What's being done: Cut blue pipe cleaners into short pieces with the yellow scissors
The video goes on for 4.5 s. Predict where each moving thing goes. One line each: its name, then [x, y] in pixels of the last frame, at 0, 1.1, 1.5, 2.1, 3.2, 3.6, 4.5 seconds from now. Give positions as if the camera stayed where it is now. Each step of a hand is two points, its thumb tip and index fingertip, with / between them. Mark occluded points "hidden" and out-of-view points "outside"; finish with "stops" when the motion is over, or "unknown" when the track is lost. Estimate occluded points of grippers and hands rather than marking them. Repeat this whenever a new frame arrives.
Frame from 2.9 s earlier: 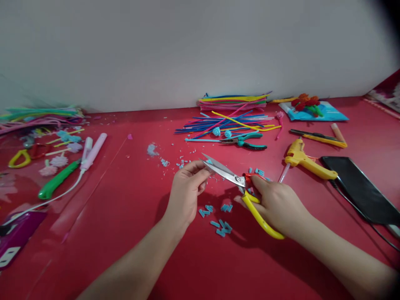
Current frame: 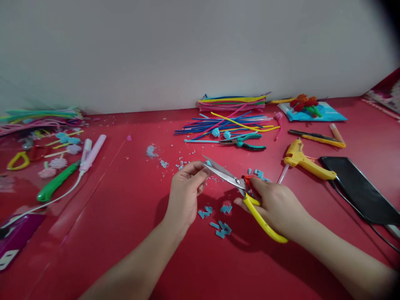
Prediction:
yellow-handled scissors: [245, 192] [244, 191] [244, 190] [253, 186] [244, 189] stops
short blue pipe cleaner piece: [208, 164] [207, 164] [207, 163] [225, 172] [208, 164] stops
left hand: [211, 171]/[209, 172] [210, 169]/[208, 171] [210, 169]/[208, 170] [224, 176]/[226, 178] [213, 171]/[211, 171] [210, 170]/[209, 172] [210, 168]/[209, 170]

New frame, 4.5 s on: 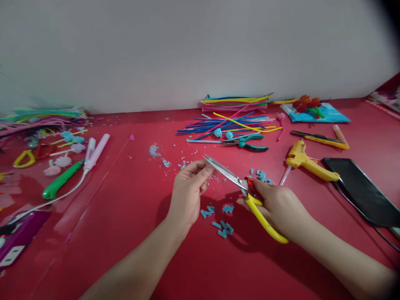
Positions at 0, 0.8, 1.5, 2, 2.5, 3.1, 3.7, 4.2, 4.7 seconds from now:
yellow-handled scissors: [246, 192] [247, 191] [249, 189] [269, 177] [264, 184] [247, 190] [245, 192] [245, 191] [255, 182]
short blue pipe cleaner piece: [211, 163] [209, 164] [209, 163] [241, 187] [245, 195] [212, 165] [211, 162] [210, 163] [229, 177]
left hand: [213, 168]/[212, 169] [213, 169]/[212, 169] [212, 168]/[212, 168] [240, 188]/[244, 195] [245, 198]/[244, 200] [215, 170]/[214, 171] [213, 169]/[212, 170] [212, 169]/[212, 169] [228, 181]/[229, 181]
right hand: [243, 201]/[258, 200] [245, 201]/[259, 198] [249, 199]/[264, 199] [249, 188]/[249, 189] [247, 192]/[251, 196] [243, 199]/[257, 197] [242, 200]/[256, 199] [243, 199]/[257, 199] [246, 189]/[252, 191]

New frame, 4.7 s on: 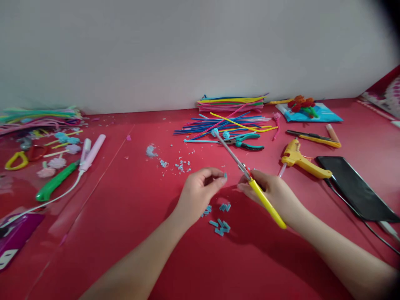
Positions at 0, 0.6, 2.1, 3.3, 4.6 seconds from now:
yellow-handled scissors: [251, 181] [269, 164] [253, 167] [271, 160] [244, 191]
left hand: [225, 180]/[226, 180] [216, 173]/[216, 182] [209, 176]/[210, 174] [233, 194]/[232, 197] [229, 195]/[235, 195]
right hand: [242, 188]/[248, 189] [264, 173]/[268, 178] [260, 175]/[261, 175] [254, 174]/[269, 185] [239, 195]/[246, 197]

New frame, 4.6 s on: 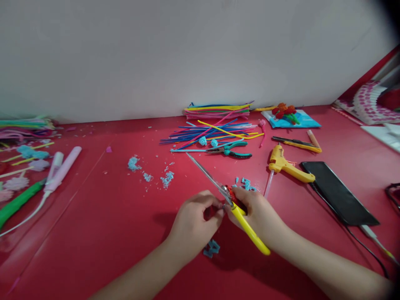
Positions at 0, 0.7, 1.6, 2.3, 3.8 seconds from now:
yellow-handled scissors: [233, 206] [238, 197] [233, 205] [235, 206] [250, 190]
short blue pipe cleaner piece: [224, 206] [207, 180] [193, 178] [193, 178] [231, 209]
left hand: [218, 211]/[223, 211] [211, 185]/[209, 186] [195, 187]/[195, 185] [196, 186]/[196, 186] [229, 210]/[232, 215]
right hand: [228, 211]/[235, 212] [230, 204]/[242, 201] [230, 212]/[240, 207] [230, 213]/[241, 209] [231, 203]/[236, 209]

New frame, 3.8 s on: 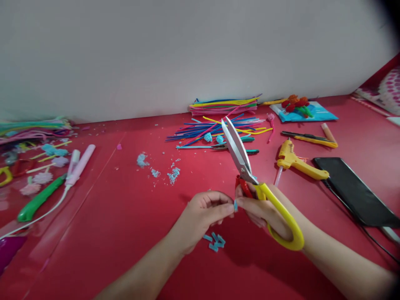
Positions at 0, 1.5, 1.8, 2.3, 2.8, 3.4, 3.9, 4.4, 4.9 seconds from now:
yellow-handled scissors: [256, 186] [238, 201] [239, 201] [238, 196] [255, 184] [241, 196] [236, 200] stops
short blue pipe cleaner piece: [236, 205] [197, 174] [197, 174] [198, 173] [233, 202] [217, 187] [197, 174] stops
left hand: [234, 206]/[237, 211] [199, 180]/[200, 182] [199, 180]/[199, 182] [202, 180]/[202, 179] [232, 202]/[235, 208] [219, 192]/[218, 192] [198, 182]/[198, 184] [199, 180]/[200, 182] [198, 179]/[199, 180]
right hand: [236, 198]/[241, 205] [236, 208]/[248, 206] [236, 209]/[251, 207] [237, 204]/[252, 204] [236, 195]/[238, 202] [235, 206]/[246, 203] [236, 208]/[247, 202] [236, 208]/[249, 206] [236, 208]/[249, 206]

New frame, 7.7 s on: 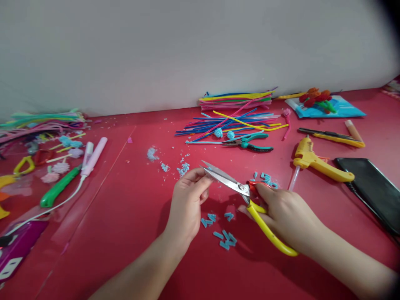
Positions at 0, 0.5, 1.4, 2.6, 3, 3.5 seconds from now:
yellow-handled scissors: [248, 198] [249, 198] [258, 194] [247, 197] [248, 197] [267, 189]
short blue pipe cleaner piece: [209, 170] [208, 170] [230, 180] [207, 169] [208, 170] [235, 184]
left hand: [212, 178]/[212, 179] [213, 177]/[213, 177] [228, 185]/[231, 186] [209, 177]/[210, 177] [210, 177]/[210, 177] [233, 189]/[236, 190]
right hand: [248, 207]/[262, 204] [249, 207]/[263, 205] [250, 202]/[262, 204] [247, 206]/[261, 203] [248, 206]/[263, 205] [250, 197]/[255, 199]

